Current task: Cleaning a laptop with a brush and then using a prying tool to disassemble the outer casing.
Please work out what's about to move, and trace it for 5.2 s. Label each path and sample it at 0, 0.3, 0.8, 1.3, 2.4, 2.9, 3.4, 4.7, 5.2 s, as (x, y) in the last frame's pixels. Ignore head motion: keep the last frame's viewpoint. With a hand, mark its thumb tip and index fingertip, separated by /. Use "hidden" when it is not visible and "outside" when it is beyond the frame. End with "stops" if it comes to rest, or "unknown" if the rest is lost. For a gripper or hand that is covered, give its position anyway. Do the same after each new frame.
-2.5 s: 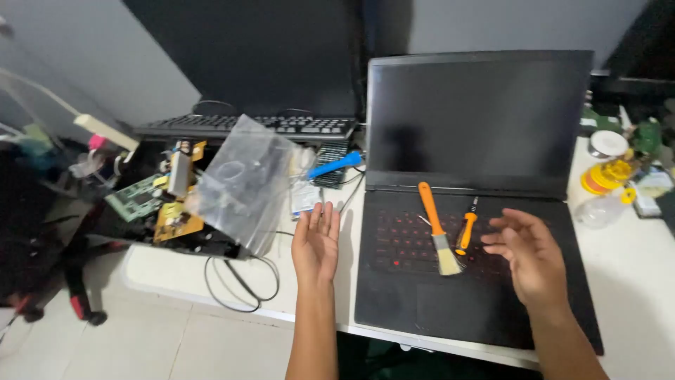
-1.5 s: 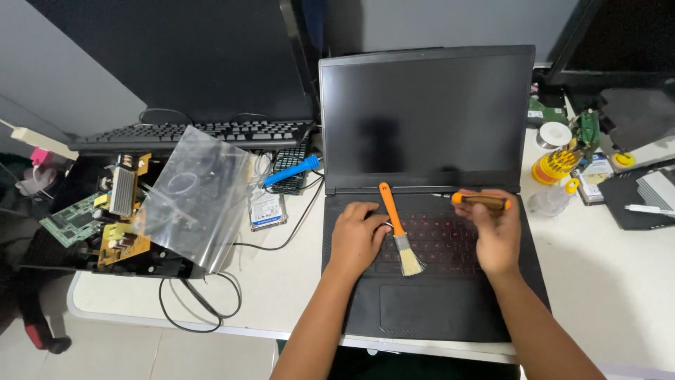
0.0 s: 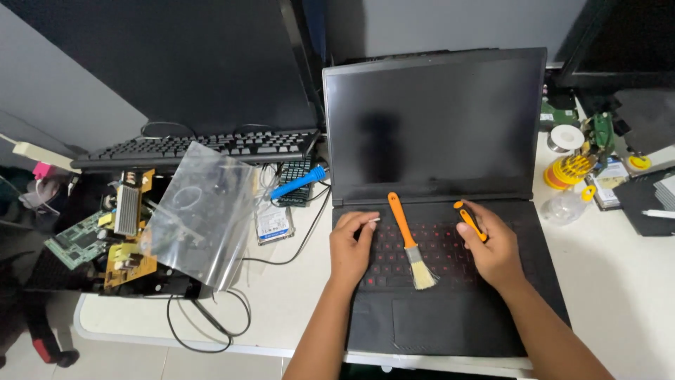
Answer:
orange and black screwdriver: (471, 223) (469, 222) (478, 221) (459, 230) (457, 227) (457, 227) (457, 227) (457, 227) (448, 227)
small metal screwdriver bit: (376, 221) (380, 227) (398, 235) (398, 238) (421, 255) (596, 176) (588, 161) hidden hidden
left hand: (372, 223)/(378, 212) (383, 228)/(386, 221) (401, 234)/(401, 232) (402, 238)/(393, 237) (424, 263)/(427, 266) (409, 246)/(412, 243) (400, 239)/(405, 238) (398, 237)/(404, 235) (378, 226)/(379, 213)
right hand: (460, 224)/(463, 201) (461, 225)/(464, 203) (482, 218)/(480, 194) (452, 238)/(443, 215) (428, 260)/(421, 248) (607, 175)/(607, 169) (591, 166)/(590, 161) (605, 161)/(607, 146) (456, 233)/(450, 224)

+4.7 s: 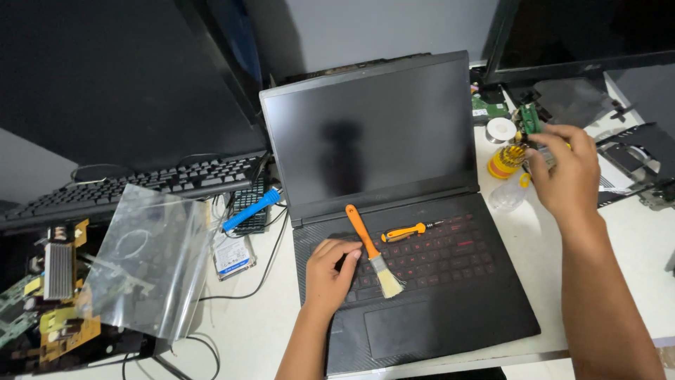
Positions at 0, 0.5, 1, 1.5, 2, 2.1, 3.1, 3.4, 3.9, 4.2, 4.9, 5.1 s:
orange-handled paint brush: (371, 250) (371, 250) (371, 250) (371, 250) (359, 227) (357, 213) (383, 210) (305, 230) (442, 208) (429, 228) (439, 217) (444, 221)
orange and black screwdriver: (411, 230) (404, 232) (505, 205) stops
left hand: (356, 250)/(362, 248) (335, 242)/(335, 229) (334, 243)/(336, 228) (314, 239)/(314, 226) (314, 240)/(293, 220) (319, 240)/(297, 219) (323, 242)/(294, 221) (328, 245)/(310, 222) (330, 241)/(312, 219) (388, 229)/(374, 193) (314, 181)/(276, 166) (306, 179)/(277, 165)
right hand: (532, 149)/(532, 136) (414, 236)/(407, 227) (511, 219)/(512, 198) (473, 218)/(475, 199) (370, 239)/(358, 211) (355, 223)/(357, 208) (383, 213)/(389, 211) (309, 240)/(295, 240) (437, 215)/(429, 203) (431, 238)/(410, 227) (425, 225)/(418, 209) (430, 228)/(423, 210)

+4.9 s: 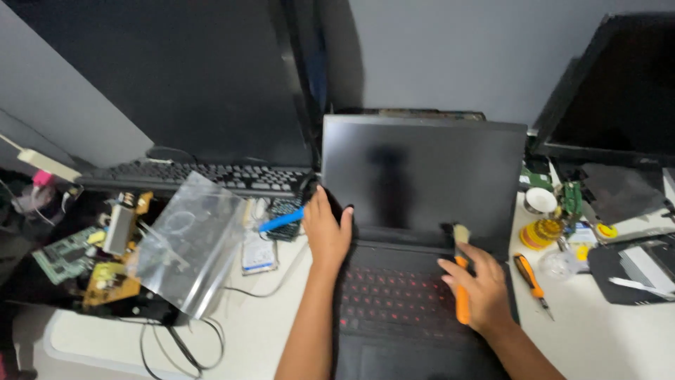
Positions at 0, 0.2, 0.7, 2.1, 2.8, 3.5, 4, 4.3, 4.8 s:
orange-handled paint brush: (462, 274) (464, 279) (445, 277) (348, 143) (496, 150) (488, 153) (390, 161) (339, 171) (551, 178)
left hand: (349, 210)/(319, 188) (342, 206)/(319, 187) (338, 208)/(322, 190) (325, 210)/(325, 191) stops
right hand: (446, 278)/(443, 261) (450, 282)/(447, 264) (441, 276)/(435, 264) (348, 147)/(340, 149) (492, 150)/(482, 141) (483, 151)/(476, 146) (380, 163)/(375, 155) (332, 172)/(325, 168) (542, 168)/(543, 167)

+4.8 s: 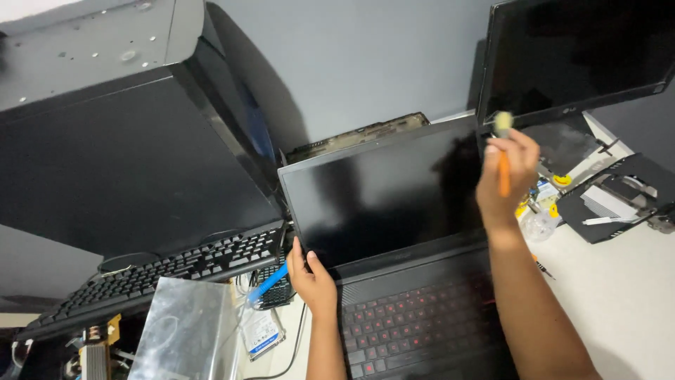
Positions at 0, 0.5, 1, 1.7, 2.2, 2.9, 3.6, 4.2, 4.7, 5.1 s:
orange-handled paint brush: (503, 155) (297, 228) (467, 153) (302, 231) (477, 151) (297, 249) (379, 278) (448, 303) (318, 237) (339, 289)
left hand: (308, 254)/(294, 237) (310, 254)/(298, 236) (311, 253)/(295, 237) (312, 253)/(297, 236) (312, 253)/(293, 237) (314, 255)/(304, 242) (314, 254)/(298, 238) (299, 260)/(293, 241) (284, 277)/(291, 242) (281, 284)/(290, 245)
right hand: (490, 146)/(491, 145) (287, 228)/(282, 231) (459, 147)/(457, 147) (293, 231)/(286, 232) (469, 147)/(466, 146) (289, 257)/(288, 252) (516, 310)/(516, 296) (395, 238)/(395, 232) (309, 241)/(304, 233) (331, 297)/(331, 297)

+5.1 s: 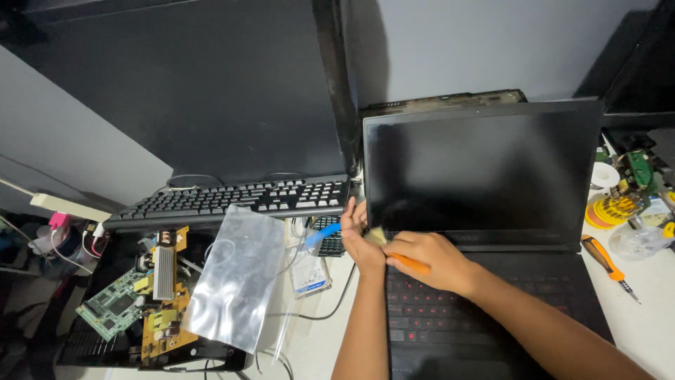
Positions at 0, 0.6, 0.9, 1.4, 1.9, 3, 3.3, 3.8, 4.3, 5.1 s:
orange-handled paint brush: (398, 253) (420, 139) (410, 167) (405, 228) (600, 207) (563, 273) (563, 281) (539, 275) (369, 256) (399, 269)
left hand: (338, 235)/(351, 200) (337, 234)/(351, 199) (337, 234)/(353, 200) (336, 235)/(351, 200) (345, 222)/(349, 203) (371, 219)/(372, 205) (413, 252)/(411, 233) (401, 285)/(371, 257) (399, 291)/(367, 259) (397, 293)/(366, 259)
right hand: (389, 259)/(387, 259) (402, 135)/(400, 127) (396, 170)/(393, 166) (400, 226)/(396, 226) (580, 201)/(581, 203) (550, 275)/(547, 265) (546, 289)/(547, 272) (524, 274)/(529, 259) (355, 260)/(353, 254) (386, 277)/(386, 275)

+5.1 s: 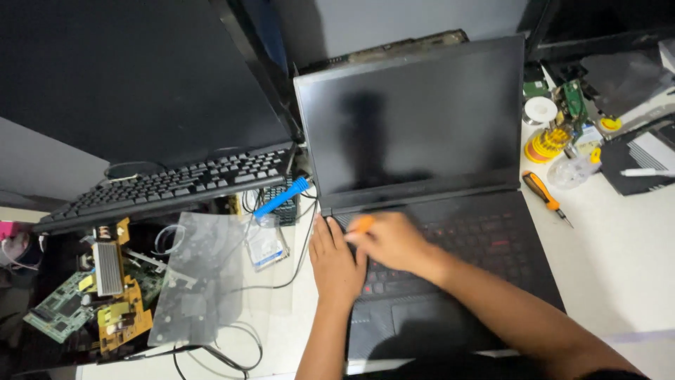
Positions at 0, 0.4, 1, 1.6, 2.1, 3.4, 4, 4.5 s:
orange-handled paint brush: (360, 227) (495, 197) (435, 240) (384, 305) (371, 322) (573, 239) (462, 252) (407, 304)
left hand: (365, 250)/(331, 222) (350, 243)/(328, 221) (339, 245)/(330, 221) (327, 248)/(329, 218) (321, 247)/(323, 216) (343, 237)/(327, 213) stops
right hand: (347, 236)/(348, 235) (496, 200)/(497, 192) (422, 254)/(420, 248) (376, 321)/(375, 321) (364, 338)/(367, 340) (561, 240)/(548, 230) (452, 264)/(454, 262) (398, 323)/(389, 314)

